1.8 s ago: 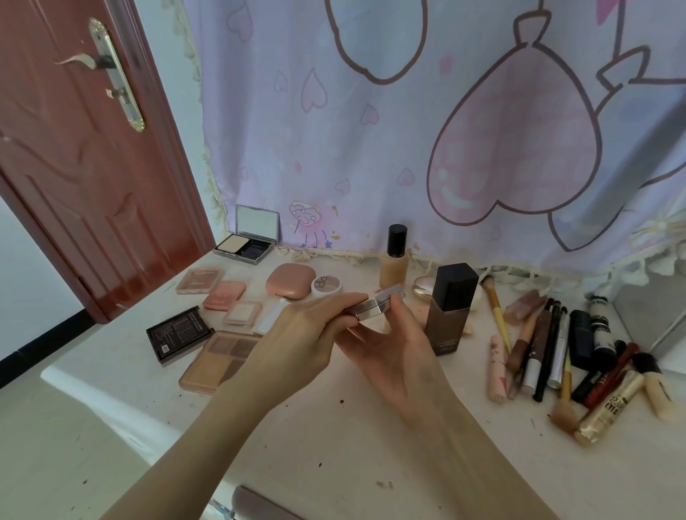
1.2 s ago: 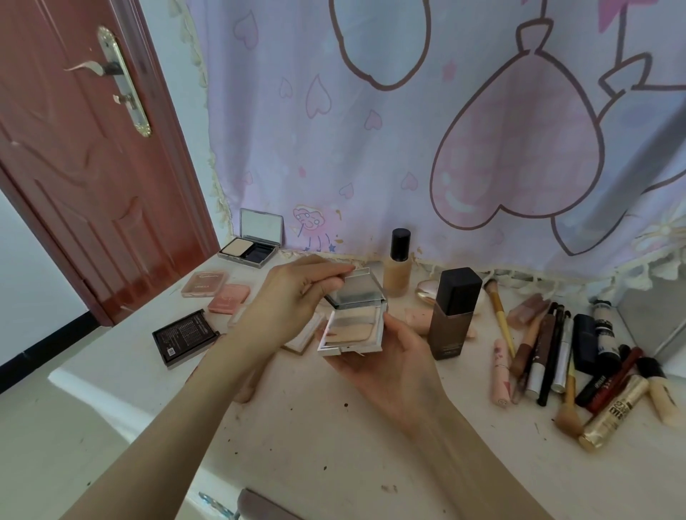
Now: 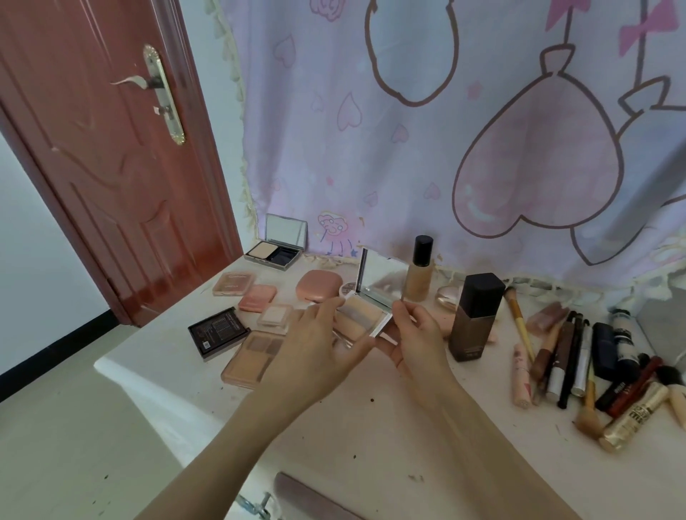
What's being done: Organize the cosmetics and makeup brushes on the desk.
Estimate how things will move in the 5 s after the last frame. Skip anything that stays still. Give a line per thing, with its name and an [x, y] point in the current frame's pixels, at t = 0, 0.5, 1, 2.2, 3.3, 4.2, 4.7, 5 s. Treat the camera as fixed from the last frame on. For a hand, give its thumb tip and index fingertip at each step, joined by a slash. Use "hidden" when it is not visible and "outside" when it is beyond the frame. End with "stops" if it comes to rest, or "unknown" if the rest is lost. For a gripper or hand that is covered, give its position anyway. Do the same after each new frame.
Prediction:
silver mirrored powder compact: [367, 305] [315, 243] [310, 239] [312, 243] [322, 245] stops
rounded pink cushion compact: [318, 285] [318, 285] [318, 285] [318, 285] [330, 289] [348, 252] [379, 276] [381, 282]
left hand: [376, 335]/[347, 290] [326, 272]/[300, 242] [322, 262]/[303, 249] [320, 263]/[304, 246] [331, 287]/[328, 265] [360, 262]/[351, 228] [380, 298]/[390, 247] [369, 308]/[391, 257]
right hand: [392, 301]/[382, 302] [345, 245]/[334, 253] [338, 235]/[332, 237] [341, 242]/[335, 242] [352, 283]/[346, 279] [368, 296]/[364, 281] [399, 265]/[367, 264] [403, 269]/[364, 269]

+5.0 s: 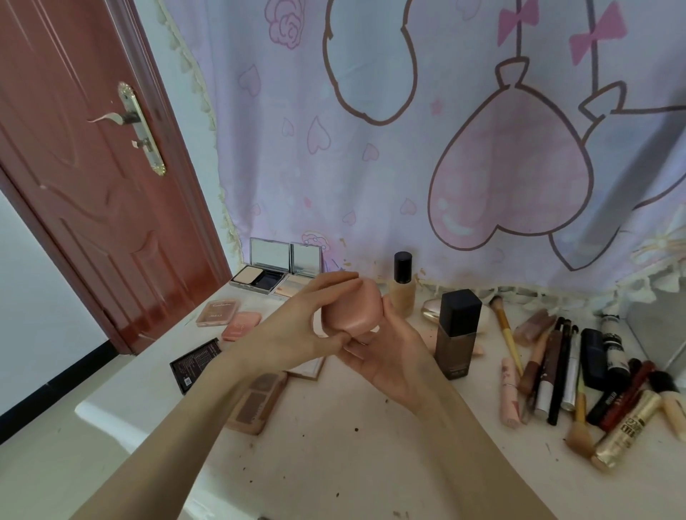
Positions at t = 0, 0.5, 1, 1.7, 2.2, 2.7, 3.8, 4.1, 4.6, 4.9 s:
rounded pink cushion compact: [354, 308] [353, 307] [355, 304] [330, 303] [346, 314] [351, 316] [321, 317] [320, 284] [326, 279] [329, 281]
left hand: [346, 334]/[365, 280] [355, 324]/[365, 289] [344, 319]/[368, 287] [337, 309]/[344, 284] [337, 332]/[352, 285] [326, 315]/[347, 279] [330, 274]/[329, 247] [333, 311]/[298, 261] [336, 296]/[303, 265] [336, 298]/[306, 272]
right hand: [377, 291]/[341, 293] [371, 297]/[344, 290] [377, 293]/[339, 301] [329, 321]/[339, 288] [355, 302]/[335, 296] [359, 306]/[339, 304] [327, 333]/[321, 304] [326, 299]/[323, 275] [340, 263]/[330, 277] [349, 266]/[347, 283]

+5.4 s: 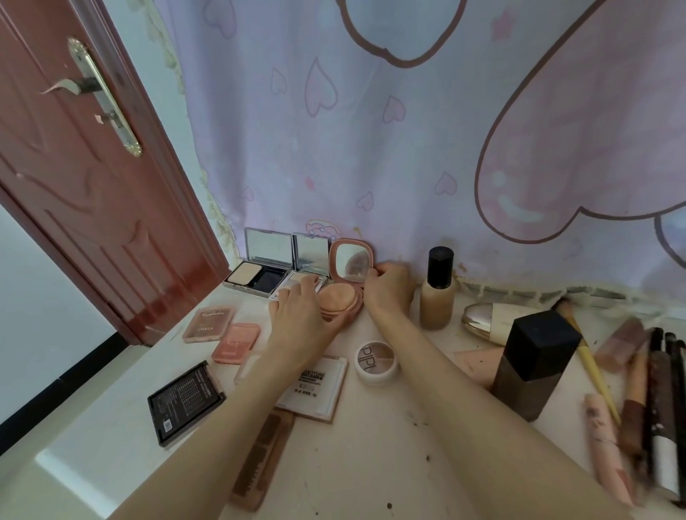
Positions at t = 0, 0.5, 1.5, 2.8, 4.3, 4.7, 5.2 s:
white nine-shade eyeshadow palette: [315, 386] [315, 386] [307, 382] [322, 384] [303, 419] [328, 395] [189, 349]
left hand: [355, 303]/[316, 274] [341, 312]/[320, 279] [271, 431]/[269, 391] [304, 441]/[311, 374] [271, 324]/[284, 305] [357, 440]/[283, 335] [209, 371]/[159, 316]
right hand: [375, 267]/[368, 280] [370, 278]/[371, 272] [302, 405]/[313, 353] [345, 368]/[299, 360] [337, 373]/[321, 384] [359, 365]/[346, 370] [274, 366]/[255, 366]

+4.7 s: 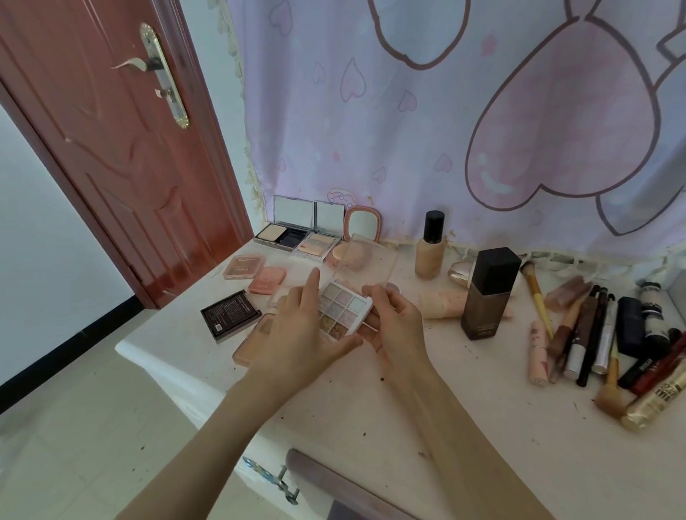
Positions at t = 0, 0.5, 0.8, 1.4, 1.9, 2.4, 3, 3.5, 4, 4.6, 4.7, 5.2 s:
white nine-shade eyeshadow palette: [343, 307] [241, 271] [194, 261] [234, 261] [254, 251] [248, 254] [257, 246] [258, 249] [246, 254] stops
tan four-shade contour palette: [254, 343] [254, 343] [254, 343] [283, 361] [303, 380] [303, 380] [303, 380] [303, 380] [303, 380] [310, 376] [316, 368] [328, 347]
small rose-brown eyeshadow palette: [243, 267] [241, 265] [239, 264] [264, 279] [270, 281] stops
small coral pink blush case: [267, 280] [267, 280] [279, 283] [300, 288] [309, 290] stops
small clear beige highlighter case: [281, 298] [281, 298] [281, 298] [328, 306] [336, 310] stops
flat black makeup palette: [230, 314] [230, 314] [230, 314] [254, 331] [263, 333] [263, 333] [263, 333] [263, 333] [263, 333] [278, 335] [278, 335] [269, 329]
left hand: [363, 333]/[313, 260] [256, 285]/[219, 244] [209, 272]/[171, 248] [246, 271]/[211, 245] [263, 264]/[232, 237] [251, 257]/[224, 234] [264, 257]/[245, 218] [263, 262]/[250, 222] [247, 277]/[234, 245] [270, 349]/[261, 323] [273, 352]/[262, 323] [287, 337]/[279, 317]
right hand: [367, 287]/[358, 289] [304, 286]/[289, 286] [214, 290]/[231, 262] [246, 307]/[257, 276] [252, 311]/[263, 279] [252, 311]/[263, 279] [252, 311]/[263, 280] [252, 312]/[263, 280] [286, 299]/[280, 283] [294, 403]/[307, 347] [307, 390]/[322, 335] [317, 371]/[343, 313]

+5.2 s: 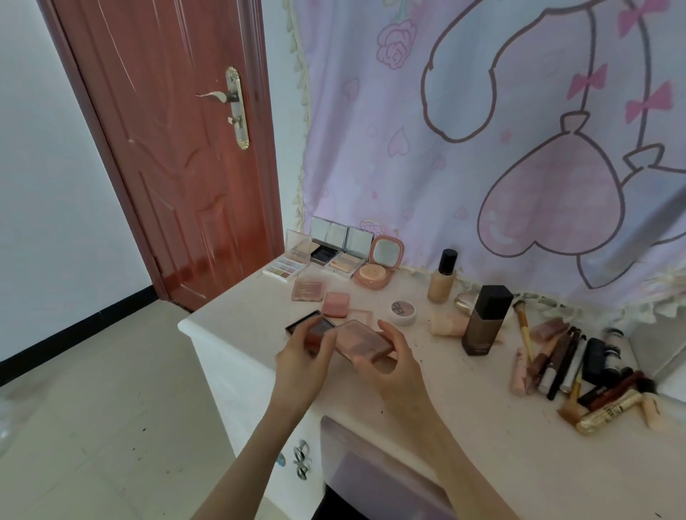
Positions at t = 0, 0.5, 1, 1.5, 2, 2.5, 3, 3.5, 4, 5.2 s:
tan four-shade contour palette: [361, 342] [376, 330] [376, 330] [398, 317] [411, 313] [419, 311] [413, 309] [374, 318] [342, 297] [312, 273]
small rose-brown eyeshadow palette: [308, 289] [308, 289] [308, 289] [308, 289] [322, 302] [344, 303] stops
small coral pink blush case: [336, 303] [336, 303] [336, 303] [345, 313] [355, 323] [367, 331] stops
small clear beige highlighter case: [360, 317] [360, 317] [360, 317] [360, 317] [370, 342] [388, 355] stops
flat black makeup palette: [310, 328] [310, 328] [310, 328] [310, 328] [335, 371] [343, 378] stops
left hand: [331, 330]/[324, 315] [355, 327]/[351, 320] [360, 340]/[374, 309] [351, 299]/[358, 289] [363, 321]/[361, 300] [401, 307]/[393, 274] [420, 332]/[422, 292] [371, 253]/[379, 259] [344, 261]/[318, 235] [316, 293]/[288, 269]
right hand: [354, 357]/[373, 319] [391, 338]/[381, 329] [388, 319]/[371, 318] [422, 298]/[385, 302] [441, 293]/[395, 295] [450, 293]/[402, 291] [429, 294]/[389, 293] [392, 309]/[371, 299] [362, 279]/[354, 277] [338, 271]/[331, 272]

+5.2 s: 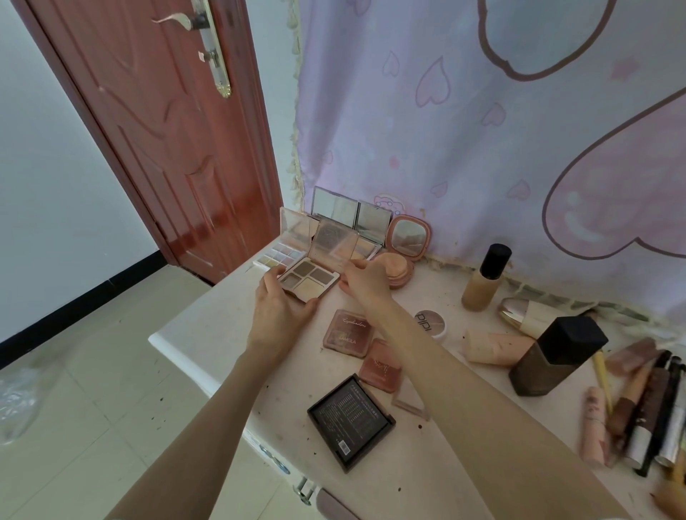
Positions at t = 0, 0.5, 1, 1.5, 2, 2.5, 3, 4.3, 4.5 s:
small rose-brown eyeshadow palette: [349, 332] [349, 332] [347, 337] [360, 340] [345, 333] [332, 328] [342, 326] [343, 296] [342, 295]
left hand: [317, 297]/[281, 265] [319, 291]/[277, 255] [307, 327]/[300, 299] [348, 345]/[349, 306] [338, 339]/[340, 306] [329, 327]/[333, 302] [325, 323]/[332, 303] [348, 307]/[315, 292] [346, 305]/[315, 291]
right hand: [345, 267]/[335, 271] [355, 298]/[349, 291] [344, 343]/[347, 303] [354, 349]/[360, 303] [350, 340]/[345, 314] [339, 330]/[332, 315] [367, 290]/[351, 301] [388, 257]/[373, 253] [388, 260]/[380, 256]

